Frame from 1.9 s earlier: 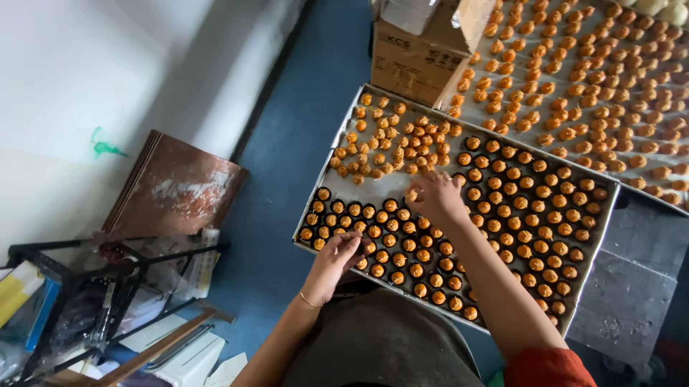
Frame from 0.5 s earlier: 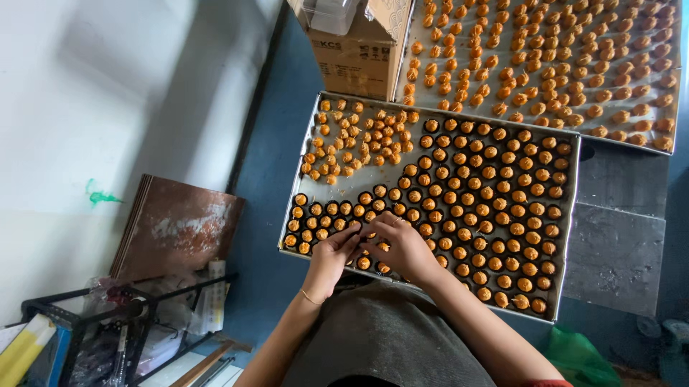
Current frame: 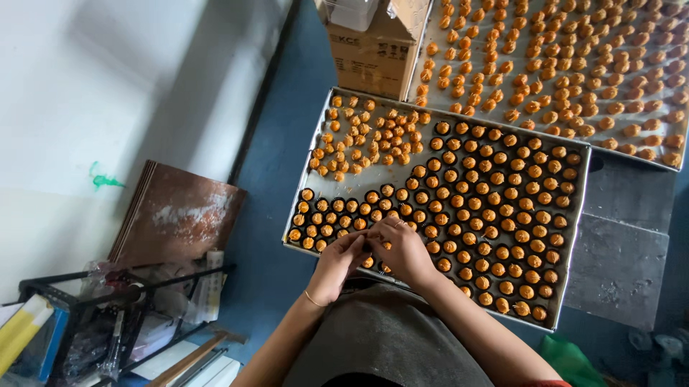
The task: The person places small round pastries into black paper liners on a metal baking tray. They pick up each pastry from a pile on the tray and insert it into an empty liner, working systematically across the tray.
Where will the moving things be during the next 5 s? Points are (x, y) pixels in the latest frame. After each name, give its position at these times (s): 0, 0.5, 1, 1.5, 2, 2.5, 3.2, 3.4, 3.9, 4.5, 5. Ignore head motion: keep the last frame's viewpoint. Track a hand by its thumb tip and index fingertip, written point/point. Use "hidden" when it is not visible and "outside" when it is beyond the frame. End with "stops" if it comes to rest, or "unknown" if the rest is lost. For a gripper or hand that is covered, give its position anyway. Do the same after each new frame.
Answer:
stack of black paper liners: (361, 243) (359, 243) (338, 246) (328, 244) (336, 241) (325, 244) (316, 242) (317, 241) (321, 240) (346, 236) (362, 243)
round golden pastry: (388, 159) (388, 159) (388, 159) (388, 159) (388, 159) (388, 159) (387, 160) (386, 161) (358, 185) stops
black paper liner: hidden hidden (354, 239) (346, 234) (351, 230) (369, 181) (356, 189) stops
left hand: (364, 237)/(370, 231) (361, 245)/(363, 237) (354, 244)/(353, 237) (345, 239)/(343, 234) (345, 234)/(344, 233) (322, 223)/(336, 227) (312, 229)/(328, 223) (312, 232)/(328, 224) (315, 232)/(331, 223) (341, 231)/(350, 220) (359, 232)/(371, 230)
right hand: (368, 236)/(369, 232) (366, 238)/(367, 234) (361, 233)/(358, 231) (354, 232)/(353, 232) (349, 234)/(352, 227) (374, 176)/(378, 178) (390, 168)/(394, 154) (385, 170)/(389, 155) (355, 193)/(360, 183) (350, 234)/(351, 230) (365, 236)/(368, 235)

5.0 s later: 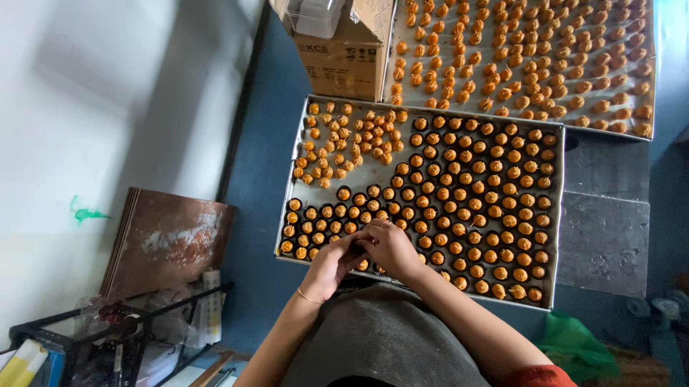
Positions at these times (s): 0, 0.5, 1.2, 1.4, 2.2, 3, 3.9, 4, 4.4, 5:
stack of black paper liners: (354, 247) (349, 234) (347, 236) (350, 239) (324, 234) (296, 237) (298, 239) (299, 239) (315, 236) (335, 240)
black paper liner: hidden hidden hidden hidden (339, 227) (331, 196) stops
left hand: (350, 237)/(362, 233) (342, 232)/(349, 222) (351, 231)/(350, 220) (352, 238)/(349, 224) (318, 232)/(324, 230) (287, 235)/(295, 233) (290, 238)/(297, 235) (292, 237)/(299, 234) (305, 235)/(315, 227) (334, 234)/(337, 224)
right hand: (357, 240)/(359, 239) (355, 231)/(356, 224) (360, 237)/(357, 221) (357, 238)/(352, 225) (340, 225)/(341, 210) (333, 190)/(335, 187) (328, 201)/(328, 188) (328, 203)/(327, 190) (322, 226)/(317, 216) (336, 245)/(335, 229)

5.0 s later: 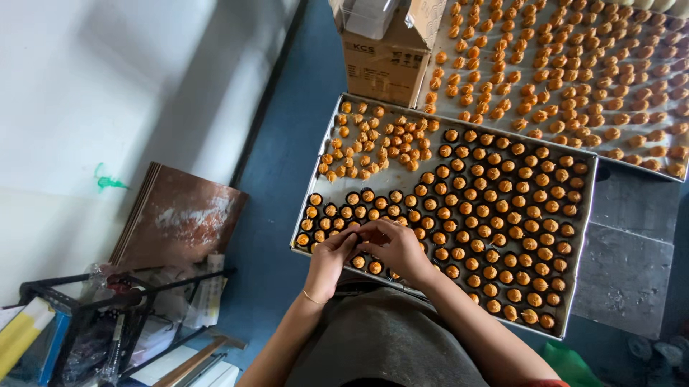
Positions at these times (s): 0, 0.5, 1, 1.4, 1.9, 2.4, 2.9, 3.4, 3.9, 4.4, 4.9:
stack of black paper liners: (354, 240) (356, 238) (357, 237) (359, 237) (346, 234) (312, 229) (302, 232) (304, 232) (308, 232) (310, 232) (337, 235)
round golden pastry: hidden hidden hidden hidden (330, 176) (330, 176) (330, 176) (330, 176) (330, 176) (336, 197) (338, 197)
left hand: (355, 234)/(358, 225) (356, 234)/(357, 225) (358, 233)/(360, 223) (362, 237)/(360, 227) (350, 229)/(352, 225) (306, 227)/(312, 227) (295, 228)/(302, 229) (298, 231)/(303, 230) (302, 228)/(308, 227) (303, 229)/(310, 228) (327, 235)/(335, 230)
right hand: (357, 245)/(357, 229) (360, 244)/(360, 229) (365, 240)/(364, 225) (369, 240)/(369, 227) (354, 230)/(353, 224) (345, 194)/(345, 192) (340, 197)/(337, 193) (341, 194)/(343, 195) (327, 183)/(333, 171) (332, 204)/(339, 191) (350, 202)/(351, 197)

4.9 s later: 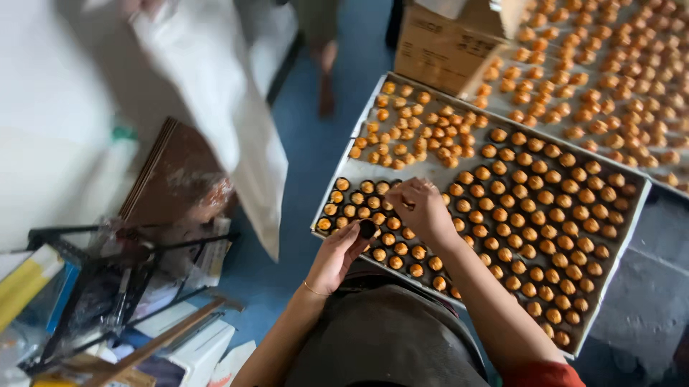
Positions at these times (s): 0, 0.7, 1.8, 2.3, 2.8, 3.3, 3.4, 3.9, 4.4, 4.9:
stack of black paper liners: (367, 228) (468, 257) (489, 255) (435, 236) (332, 218) (332, 194) (339, 191) (387, 228) (388, 271) (335, 244)
round golden pastry: (450, 161) (450, 161) (450, 161) (450, 161) (450, 161) (450, 161) (450, 161) (433, 163) (415, 166) (396, 168)
black paper liner: hidden hidden hidden (459, 225) (366, 177) (357, 178) stops
left hand: (357, 227)/(364, 222) (473, 252)/(475, 248) (492, 250)/(492, 246) (438, 232)/(440, 228) (327, 215)/(332, 211) (327, 189)/(334, 187) (332, 187)/(340, 185) (382, 223)/(386, 219) (383, 270)/(386, 260) (329, 241)/(335, 235)
right hand: (387, 197)/(388, 192) (480, 267)/(486, 253) (502, 254)/(504, 249) (457, 221)/(463, 218) (366, 174)/(366, 172) (360, 175)/(364, 177) (361, 171)/(365, 174) (436, 155)/(435, 150) (443, 168)/(456, 164) (388, 178)/(390, 157)

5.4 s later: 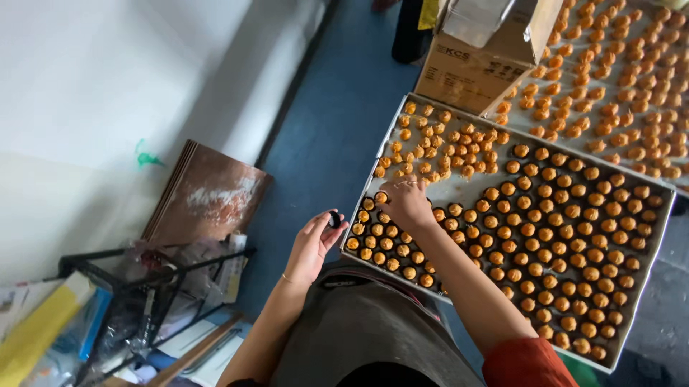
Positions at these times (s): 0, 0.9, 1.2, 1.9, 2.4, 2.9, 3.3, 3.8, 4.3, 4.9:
stack of black paper liners: (334, 219) (429, 252) (430, 249) (418, 254) (414, 247) (412, 244) (410, 243) (406, 244) (402, 248) (391, 245)
black paper liner: hidden hidden hidden hidden (423, 240) (428, 239) (426, 238) (422, 242) (469, 207) (464, 201)
left hand: (328, 215)/(335, 211) (435, 247)/(439, 241) (429, 252)/(436, 245) (418, 256)/(422, 250) (412, 244)/(417, 237) (434, 249)/(427, 235) (426, 240)/(427, 232) (425, 241)/(422, 235) (424, 249)/(418, 241) (393, 235)/(400, 233)
right hand: (376, 205)/(382, 188) (438, 253)/(437, 241) (431, 255)/(435, 241) (421, 255)/(418, 252) (432, 240)/(437, 230) (439, 238)/(437, 228) (433, 246)/(436, 239) (432, 250)/(434, 240) (474, 206)/(476, 202) (494, 181)/(498, 180)

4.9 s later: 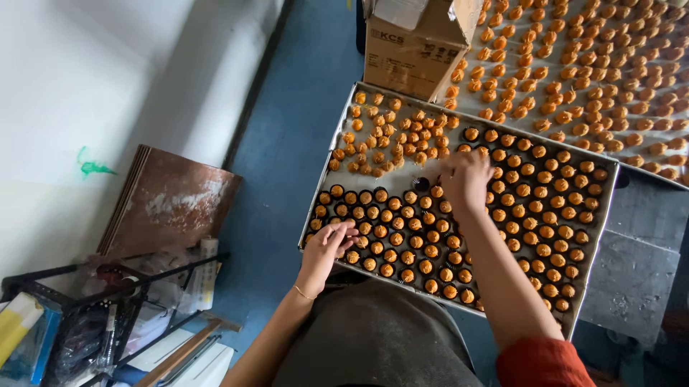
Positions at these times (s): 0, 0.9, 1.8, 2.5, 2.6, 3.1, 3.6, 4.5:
stack of black paper liners: (342, 236) (349, 239) (362, 236) (357, 236) (356, 236) (358, 233) (378, 236) (385, 246)
left hand: (344, 226)/(352, 223) (344, 229)/(359, 222) (357, 228)/(373, 218) (352, 228)/(368, 217) (350, 228)/(366, 218) (355, 226)/(367, 214) (374, 238)/(382, 215) (379, 239)/(390, 235)
right hand: (447, 164)/(451, 163) (420, 187)/(422, 179) (425, 192)/(431, 182) (422, 194)/(423, 178) (425, 190)/(427, 177) (421, 193)/(422, 177) (382, 243)/(386, 230) (394, 247)/(397, 246)

